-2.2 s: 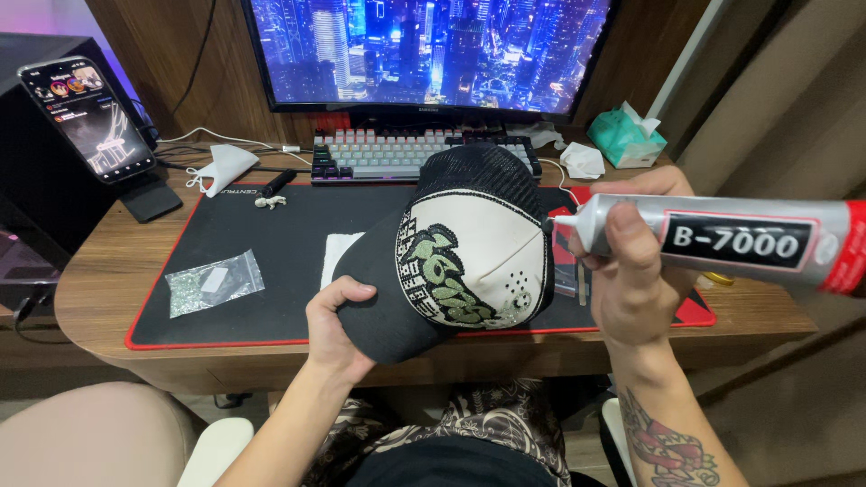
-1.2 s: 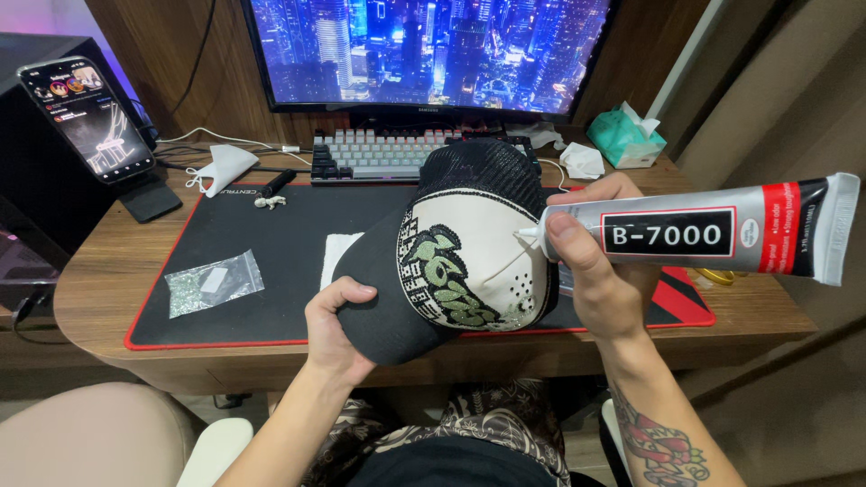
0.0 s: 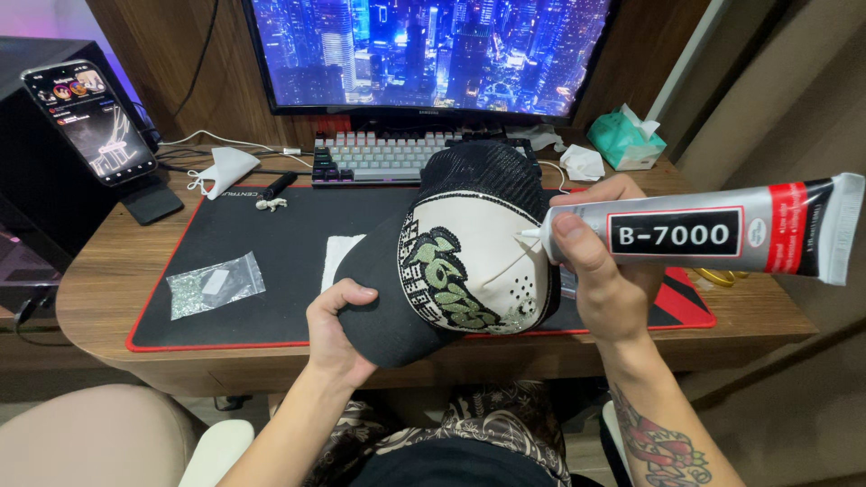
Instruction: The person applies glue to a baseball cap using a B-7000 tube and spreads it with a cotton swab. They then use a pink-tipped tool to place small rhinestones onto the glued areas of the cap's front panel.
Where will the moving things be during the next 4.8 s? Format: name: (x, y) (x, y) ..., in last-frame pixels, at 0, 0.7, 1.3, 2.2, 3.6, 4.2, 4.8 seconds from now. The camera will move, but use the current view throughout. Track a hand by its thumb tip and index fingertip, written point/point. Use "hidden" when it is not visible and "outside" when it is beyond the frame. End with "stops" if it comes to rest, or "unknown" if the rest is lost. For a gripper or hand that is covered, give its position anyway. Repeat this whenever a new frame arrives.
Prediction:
B-7000 glue tube: (690, 231) (718, 214) (692, 234) (706, 229) (699, 231) (694, 228) (694, 226)
right hand: (566, 216)/(568, 216) (615, 188)/(601, 197) (563, 213)/(568, 209) (586, 207)/(581, 203) (574, 215)/(576, 213) (566, 213)/(572, 211) (566, 213)/(576, 212)

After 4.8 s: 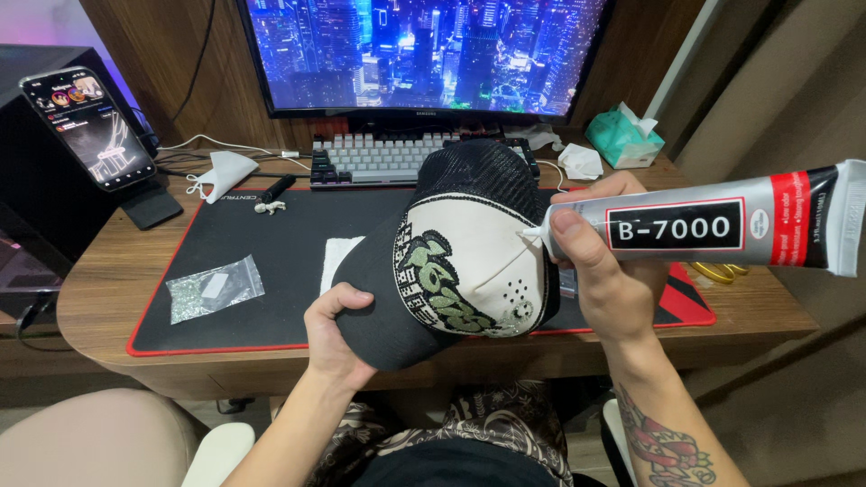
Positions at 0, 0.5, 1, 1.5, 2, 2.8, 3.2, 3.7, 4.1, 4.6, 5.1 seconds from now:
B-7000 glue tube: (690, 223) (707, 224) (705, 231) (696, 238) (695, 233) (715, 240) (696, 239) (683, 243) (676, 247) (719, 226) (718, 212)
right hand: (562, 213)/(573, 212) (585, 208)/(585, 207) (580, 223)/(571, 220) (567, 222)/(568, 217) (569, 216)/(574, 217) (595, 212)/(592, 206) (569, 221)/(572, 216) (550, 228)/(560, 221) (543, 228)/(555, 223) (615, 195)/(598, 195) (608, 196)/(593, 201)

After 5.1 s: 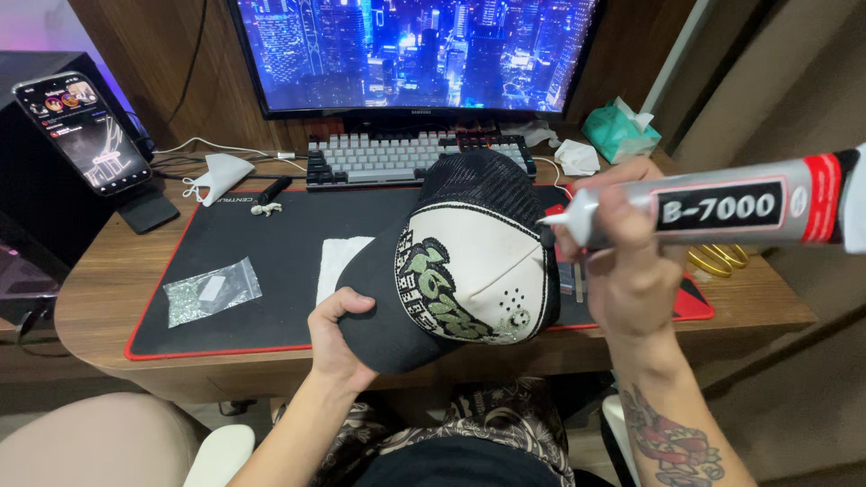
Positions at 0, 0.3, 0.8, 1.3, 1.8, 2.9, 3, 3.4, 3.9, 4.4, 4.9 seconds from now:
black and white baseball cap: (453, 266) (453, 266) (453, 264) (453, 263) (452, 265) (321, 189) (281, 177) (274, 169) (294, 178) (301, 181) (303, 183)
B-7000 glue tube: (717, 207) (698, 235) (676, 245) (673, 244) (743, 203) (567, 205) (534, 207) (521, 210) (503, 239) (504, 254) (544, 276)
left hand: (367, 303)/(387, 282) (367, 303)/(388, 279) (367, 304)/(388, 278) (367, 303)/(388, 281) (367, 304)/(391, 280) (250, 248)/(261, 218) (216, 243)/(227, 209) (205, 239)/(215, 203) (221, 239)/(234, 208) (230, 236)/(242, 210) (230, 235)/(240, 211)
right hand: (608, 193)/(592, 198) (567, 219)/(571, 217) (556, 223)/(565, 215) (551, 224)/(563, 212) (721, 164)/(644, 166) (535, 180)/(553, 130) (530, 178)/(533, 139) (517, 192)/(566, 125) (511, 266)/(500, 199) (499, 260)/(493, 237) (491, 261)/(484, 254)

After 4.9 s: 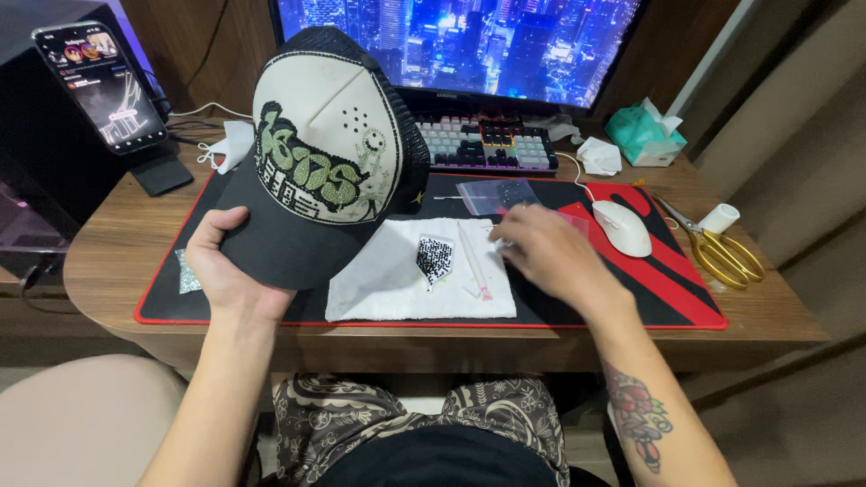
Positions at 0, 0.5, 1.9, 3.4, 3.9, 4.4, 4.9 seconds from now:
black and white baseball cap: (323, 158) (331, 163) (435, 221) (449, 228) stops
wooden cotton swab: (510, 225) (514, 225) (609, 204) (589, 231) (584, 223) (593, 223) (578, 226)
left hand: (247, 206)/(258, 182) (256, 207)/(266, 186) (337, 250)/(359, 234) (344, 258)/(368, 240) stops
right hand: (505, 254)/(499, 246) (528, 231)/(523, 223) (636, 212)/(598, 201) (587, 228)/(565, 225) (583, 221)/(563, 217) (597, 221)/(573, 215) (580, 220)/(557, 220)

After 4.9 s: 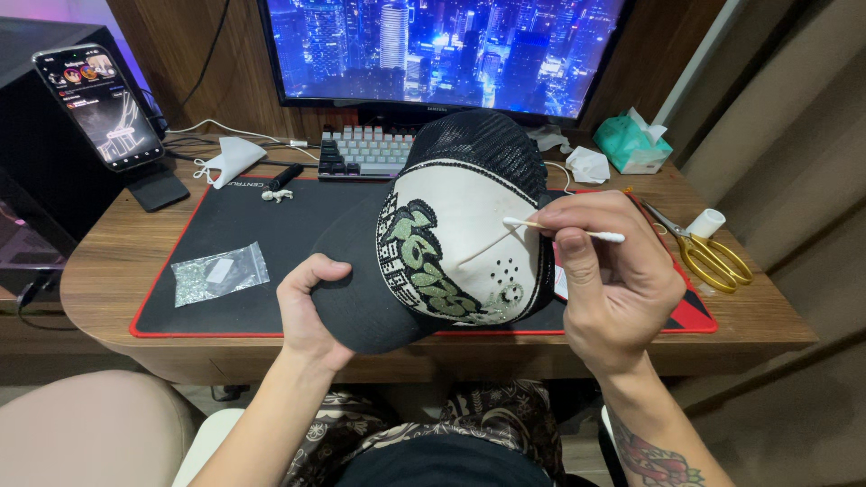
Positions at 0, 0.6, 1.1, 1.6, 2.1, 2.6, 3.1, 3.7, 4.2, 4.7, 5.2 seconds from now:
right hand: (568, 225)/(547, 226) (589, 222)/(563, 222) (586, 209)/(562, 211) (581, 208)/(556, 213) (587, 208)/(563, 210) (559, 223)/(547, 224) (567, 220)/(546, 225) (568, 220)/(550, 220) (569, 219)/(553, 219) (581, 221)/(557, 221) (567, 220)/(545, 223)

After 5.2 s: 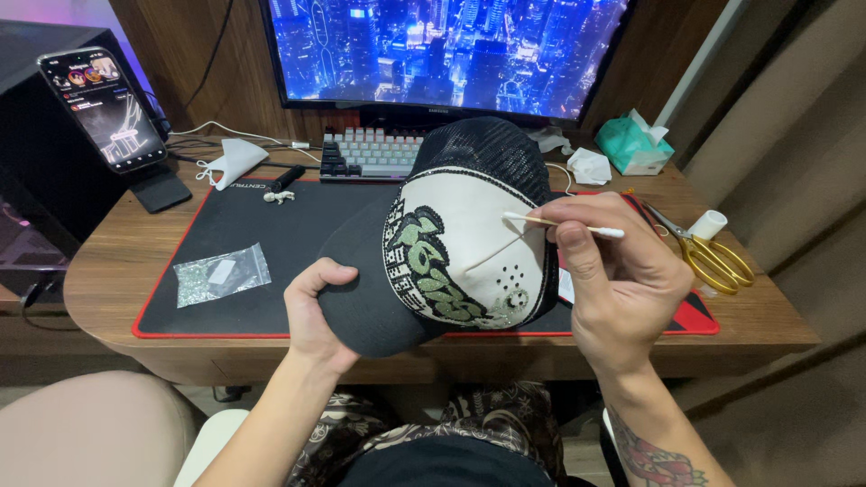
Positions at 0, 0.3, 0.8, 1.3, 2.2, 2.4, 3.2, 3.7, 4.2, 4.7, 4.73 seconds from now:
black and white baseball cap: (447, 242) (447, 242) (448, 243) (447, 242) (446, 242) (446, 242) (445, 242) (446, 244) (431, 242) (398, 214) (383, 204)
wooden cotton swab: (563, 223) (562, 222) (576, 215) (572, 214) (574, 215) (583, 215) (569, 215) (584, 214) (661, 177) (599, 171) (575, 169)
left hand: (350, 273)/(374, 254) (349, 274)/(373, 257) (349, 274)/(374, 254) (349, 273)/(373, 257) (348, 273)/(373, 253) (350, 273)/(372, 256) (348, 273)/(372, 257) (350, 273)/(373, 257) (339, 275)/(366, 255) (305, 254)/(326, 223) (293, 249)/(312, 216)
right hand: (566, 220)/(545, 223) (569, 220)/(552, 218) (584, 212)/(560, 210) (581, 211)/(559, 210) (585, 208)/(558, 210) (593, 208)/(564, 213) (577, 208)/(557, 210) (594, 205)/(567, 209) (683, 170)/(659, 182) (595, 167)/(593, 153) (575, 174)/(575, 160)

